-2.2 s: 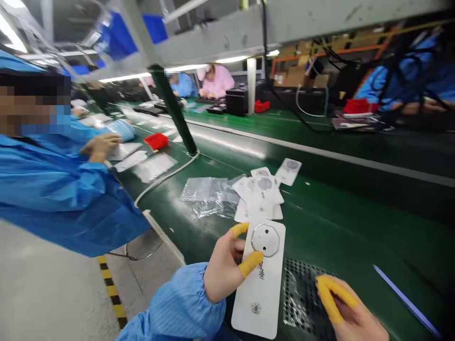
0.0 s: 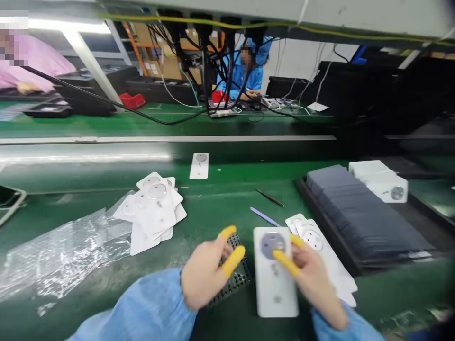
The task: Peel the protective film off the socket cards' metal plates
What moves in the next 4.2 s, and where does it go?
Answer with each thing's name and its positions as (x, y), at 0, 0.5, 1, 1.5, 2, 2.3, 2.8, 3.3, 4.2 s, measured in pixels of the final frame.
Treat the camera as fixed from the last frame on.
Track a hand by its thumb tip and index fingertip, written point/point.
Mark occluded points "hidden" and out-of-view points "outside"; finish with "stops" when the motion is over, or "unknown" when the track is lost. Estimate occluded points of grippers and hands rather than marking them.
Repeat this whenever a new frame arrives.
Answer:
white card with round metal plate: (275, 272) (300, 264) (322, 256) stops
white card with round metal plate: (200, 166) (205, 163) (188, 191) (207, 266) (211, 272) (212, 271) (205, 279) (219, 284) (194, 271)
clear sheet of black dot stickers: (232, 273) (232, 273) (237, 250) (224, 266) (224, 267) (223, 270) (218, 265) (218, 265) (224, 261)
left hand: (238, 246)/(237, 240) (212, 163)/(205, 158) (195, 191)/(180, 167) (217, 251)/(218, 259) (216, 257)/(219, 264) (220, 259)/(221, 268) (195, 278)/(178, 241) (216, 290)/(215, 265) (198, 264)/(199, 253)

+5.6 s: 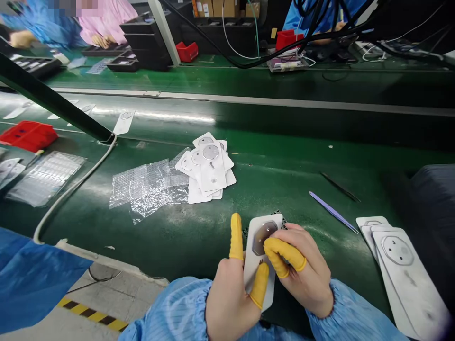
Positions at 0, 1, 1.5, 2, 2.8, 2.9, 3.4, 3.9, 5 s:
white card with round metal plate: (262, 260) (269, 268) (340, 274) (419, 281) stops
white card with round metal plate: (212, 166) (212, 166) (212, 166) (205, 162) (248, 221) (260, 237) (259, 233) (260, 238) (261, 257)
clear sheet of black dot stickers: (277, 222) (277, 222) (277, 222) (277, 222) (290, 231) (288, 233) (280, 231) (281, 233) (285, 222)
right hand: (274, 251)/(268, 247) (280, 275)/(267, 246) unknown

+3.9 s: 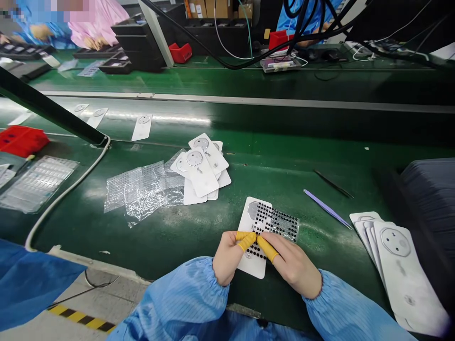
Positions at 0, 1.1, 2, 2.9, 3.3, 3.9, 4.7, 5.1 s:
white card with round metal plate: (254, 237) (254, 256) (258, 257) (231, 255) (250, 265) (212, 237) (255, 277) (254, 278)
clear sheet of black dot stickers: (274, 231) (277, 220) (277, 220) (271, 235) (263, 241) (268, 236) stops
left hand: (261, 232)/(265, 244) (257, 277)/(240, 237) (263, 262)/(252, 228) (234, 227)/(236, 223) (257, 240)/(261, 235) (221, 230)/(213, 203) (260, 263)/(259, 267) (256, 266)/(251, 276)
right hand: (272, 253)/(259, 247) (278, 255)/(264, 247) (276, 242)/(284, 211) (283, 238)/(273, 226) (268, 242)/(259, 235) (263, 233)/(259, 232) (284, 259)/(262, 244) (273, 272)/(257, 250)

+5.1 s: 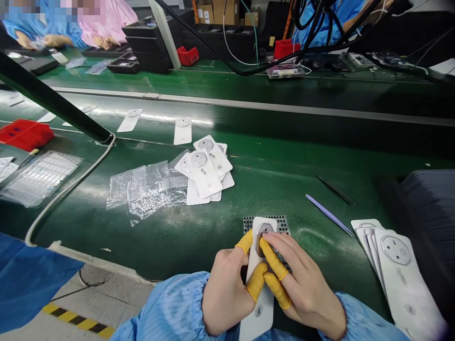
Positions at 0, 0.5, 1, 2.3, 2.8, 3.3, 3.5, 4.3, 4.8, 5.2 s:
white card with round metal plate: (259, 279) (265, 283) (264, 278) hidden hidden (412, 280) stops
white card with round metal plate: (183, 131) (183, 131) (183, 131) hidden (202, 121) (170, 84) (166, 86) (259, 274) (248, 265) (242, 265)
clear sheet of black dot stickers: (274, 227) (274, 227) (274, 227) (274, 227) (274, 227) (270, 244) (282, 243) (279, 253) (275, 245) (267, 247)
left hand: (260, 268)/(255, 278) (271, 276)/(270, 275) (277, 267)/(269, 239) unknown
right hand: (277, 275)/(261, 252) (290, 280)/(276, 254) (304, 255)/(290, 233) unknown

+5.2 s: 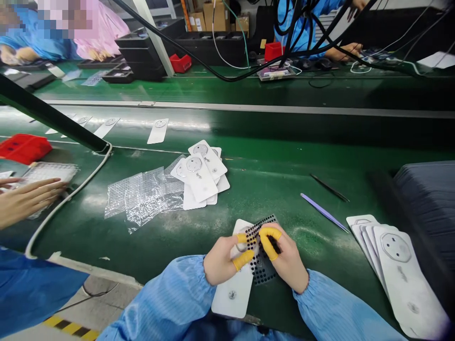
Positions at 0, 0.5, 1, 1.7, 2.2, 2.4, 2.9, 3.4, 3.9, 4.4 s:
white card with round metal plate: (235, 269) (249, 269) (255, 273) (251, 267) (217, 249) (230, 264) (240, 277) (224, 255) (232, 281) (237, 281)
clear sheet of black dot stickers: (262, 249) (260, 247) (260, 247) (260, 247) (260, 247) (260, 247) (260, 247) (265, 249) (272, 243) (274, 241)
left hand: (251, 254)/(254, 246) (260, 268)/(255, 232) (261, 284)/(258, 246) (263, 262)/(248, 224) (220, 231)/(211, 218) (235, 245)/(232, 232) (248, 256)/(246, 244) (228, 234)/(220, 222) (238, 244)/(238, 230) (247, 254)/(248, 240)
right hand: (264, 239)/(260, 236) (276, 270)/(259, 260) (274, 282)/(264, 271) (269, 277)/(255, 249) (277, 247)/(276, 234) (276, 248)/(276, 237) (276, 247)/(274, 233) (283, 249)/(281, 230) (282, 240)/(280, 227) (281, 240)/(280, 226)

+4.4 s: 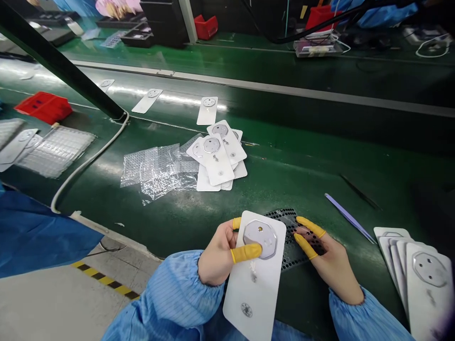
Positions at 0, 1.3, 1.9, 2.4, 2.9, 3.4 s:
white card with round metal plate: (255, 275) (255, 266) (254, 262) (269, 275) (268, 276) (274, 275)
clear sheet of black dot stickers: (293, 239) (283, 235) (263, 223) stops
left hand: (269, 250)/(267, 233) (273, 236)/(271, 246) (260, 256)/(250, 218) (277, 272)/(278, 276) (271, 272)/(266, 270) (286, 255)/(279, 227)
right hand: (297, 237)/(296, 222) (282, 249)/(269, 239) (285, 252)/(274, 240) (298, 277)/(276, 255) (278, 280)/(270, 250) (309, 256)/(291, 236)

